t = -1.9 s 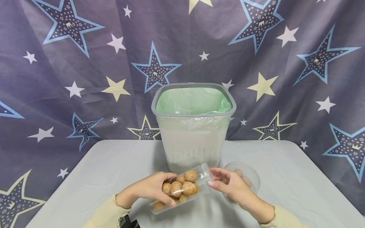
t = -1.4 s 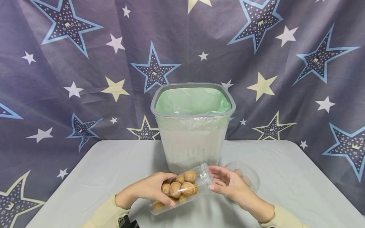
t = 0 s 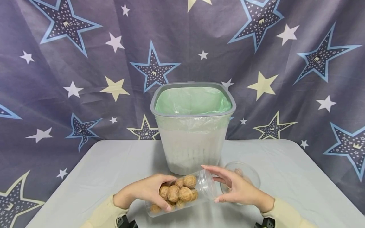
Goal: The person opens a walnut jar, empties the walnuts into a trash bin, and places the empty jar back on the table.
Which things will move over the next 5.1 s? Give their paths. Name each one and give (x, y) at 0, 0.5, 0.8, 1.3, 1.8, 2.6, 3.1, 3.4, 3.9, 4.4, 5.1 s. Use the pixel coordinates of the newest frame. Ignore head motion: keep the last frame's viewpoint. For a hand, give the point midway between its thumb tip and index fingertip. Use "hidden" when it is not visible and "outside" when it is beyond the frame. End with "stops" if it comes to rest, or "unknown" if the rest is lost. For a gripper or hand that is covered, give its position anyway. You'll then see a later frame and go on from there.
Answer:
clear round jar lid: (209, 185) (209, 185) (209, 184) (208, 182) (207, 182) (207, 181) (208, 180) (208, 181) (207, 179) stops
right hand: (207, 183) (206, 184) (206, 181) (206, 178) (206, 179) (207, 178) (208, 178) (208, 178) (206, 173) (206, 176) (205, 176)

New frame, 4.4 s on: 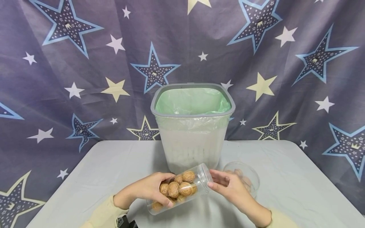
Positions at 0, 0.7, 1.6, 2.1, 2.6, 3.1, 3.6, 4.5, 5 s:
clear plastic walnut jar: (178, 189) (178, 189) (176, 188) (172, 186) (167, 180) (167, 178) (168, 178) (169, 171) (170, 164)
clear round jar lid: (206, 178) (206, 177) (209, 174) (214, 175) (212, 184) (209, 198) (204, 208) stops
left hand: (173, 194) (173, 194) (172, 193) (167, 190) (161, 184) (162, 182) (162, 182) (162, 177) (163, 169)
right hand: (205, 176) (205, 176) (208, 174) (212, 175) (210, 182) (203, 195) (202, 203) (202, 203) (202, 197)

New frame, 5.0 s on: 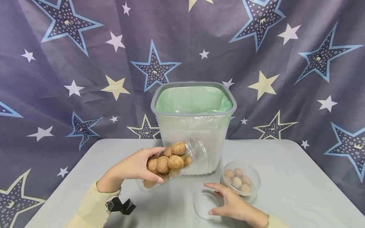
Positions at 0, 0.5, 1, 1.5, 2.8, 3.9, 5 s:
clear plastic walnut jar: (171, 163) (170, 156) (163, 141) (160, 132) (154, 116) (151, 90) (158, 84)
left hand: (164, 169) (163, 162) (157, 148) (153, 139) (145, 125) (143, 99) (152, 88)
right hand: (202, 196) (217, 157) (236, 111) (227, 93) (223, 95) stops

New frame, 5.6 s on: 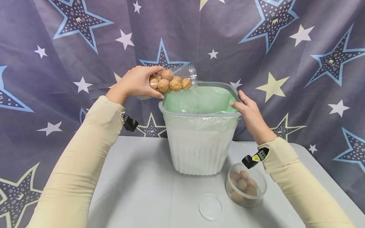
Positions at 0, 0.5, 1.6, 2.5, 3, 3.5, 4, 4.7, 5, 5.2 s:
clear plastic walnut jar: (165, 82) (168, 80) (172, 81) stops

